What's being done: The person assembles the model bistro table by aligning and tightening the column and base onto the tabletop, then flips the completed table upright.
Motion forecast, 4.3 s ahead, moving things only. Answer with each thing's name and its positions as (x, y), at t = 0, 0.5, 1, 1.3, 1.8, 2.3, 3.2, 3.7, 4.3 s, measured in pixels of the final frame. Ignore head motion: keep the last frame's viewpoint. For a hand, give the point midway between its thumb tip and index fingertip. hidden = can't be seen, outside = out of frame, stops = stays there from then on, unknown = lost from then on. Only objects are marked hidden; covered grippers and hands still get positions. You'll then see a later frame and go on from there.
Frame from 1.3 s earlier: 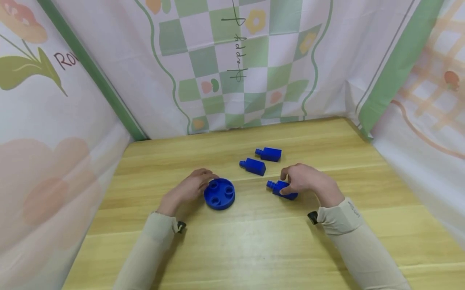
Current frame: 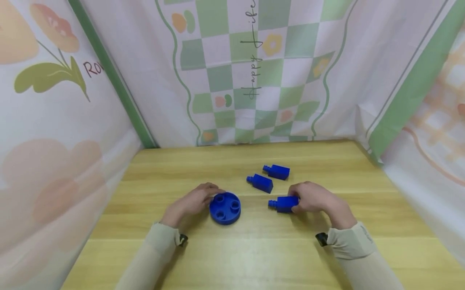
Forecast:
blue square leg with threaded tip: (285, 205) (278, 197) (269, 192) (265, 191) (254, 192) (241, 196) (227, 203) (220, 204) (219, 203)
right hand: (301, 205) (291, 196) (281, 189) (276, 188) (264, 189) (251, 192) (228, 203) stops

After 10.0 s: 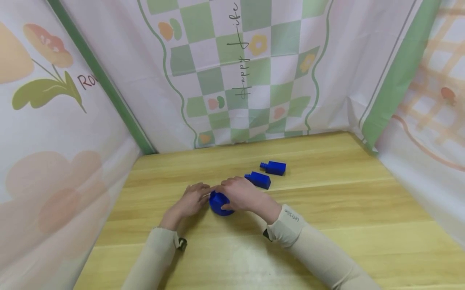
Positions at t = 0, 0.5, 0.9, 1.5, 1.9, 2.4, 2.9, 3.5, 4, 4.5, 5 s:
blue square leg with threaded tip: (220, 201) (217, 202) (216, 203) (215, 202) (215, 202) (216, 202) (216, 202) (215, 200) (215, 198) (215, 195) (215, 193)
right hand: (228, 200) (224, 201) (221, 201) (223, 200) (227, 200) (235, 196) (241, 192) (250, 186) (258, 181) (265, 177) (270, 177)

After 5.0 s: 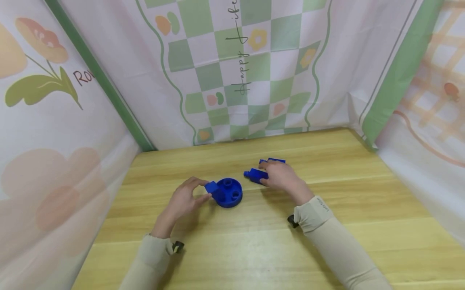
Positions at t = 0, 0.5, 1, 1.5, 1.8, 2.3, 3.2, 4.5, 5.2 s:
blue square leg with threaded tip: (257, 176) (257, 176) (257, 176) (257, 170) (258, 170) (255, 171) (245, 177) (236, 187) (234, 192)
right hand: (269, 174) (271, 176) (272, 176) (269, 169) (268, 165) (264, 165) (254, 171) (242, 184) (242, 191)

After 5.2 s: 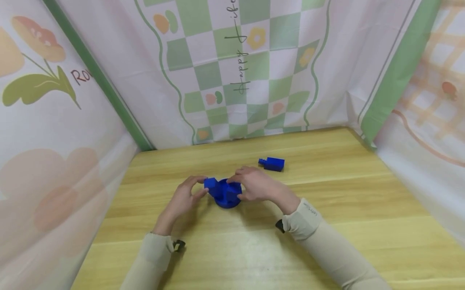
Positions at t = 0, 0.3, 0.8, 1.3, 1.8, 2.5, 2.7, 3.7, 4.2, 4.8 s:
right hand: (242, 190) (241, 190) (237, 190) (236, 189) (238, 186) (241, 185) (241, 186) (238, 193) (241, 189) (246, 182)

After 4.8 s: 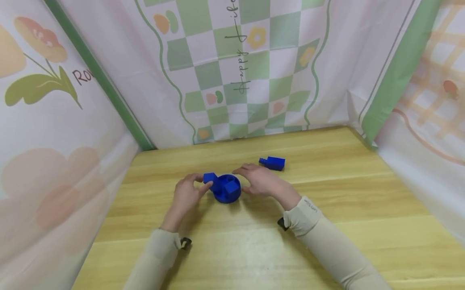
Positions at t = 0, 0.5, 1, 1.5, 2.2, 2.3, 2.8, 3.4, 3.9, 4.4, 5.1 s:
blue square leg with threaded tip: (213, 181) (213, 176) (213, 174) (214, 173) (213, 173) (213, 173) (216, 171) (218, 168) (222, 168) (224, 167) (228, 167)
blue square leg with threaded tip: (230, 188) (227, 188) (223, 188) (224, 189) (223, 188) (223, 188) (223, 187) (222, 185) stops
left hand: (218, 180) (220, 174) (220, 171) (216, 178) (226, 186) (227, 187) (229, 185) (231, 183) (230, 182) (229, 182) (226, 180)
right hand: (247, 181) (248, 180) (251, 179) (250, 179) (255, 176) (257, 176) (262, 175) (267, 172) (270, 170) (275, 167) (282, 164)

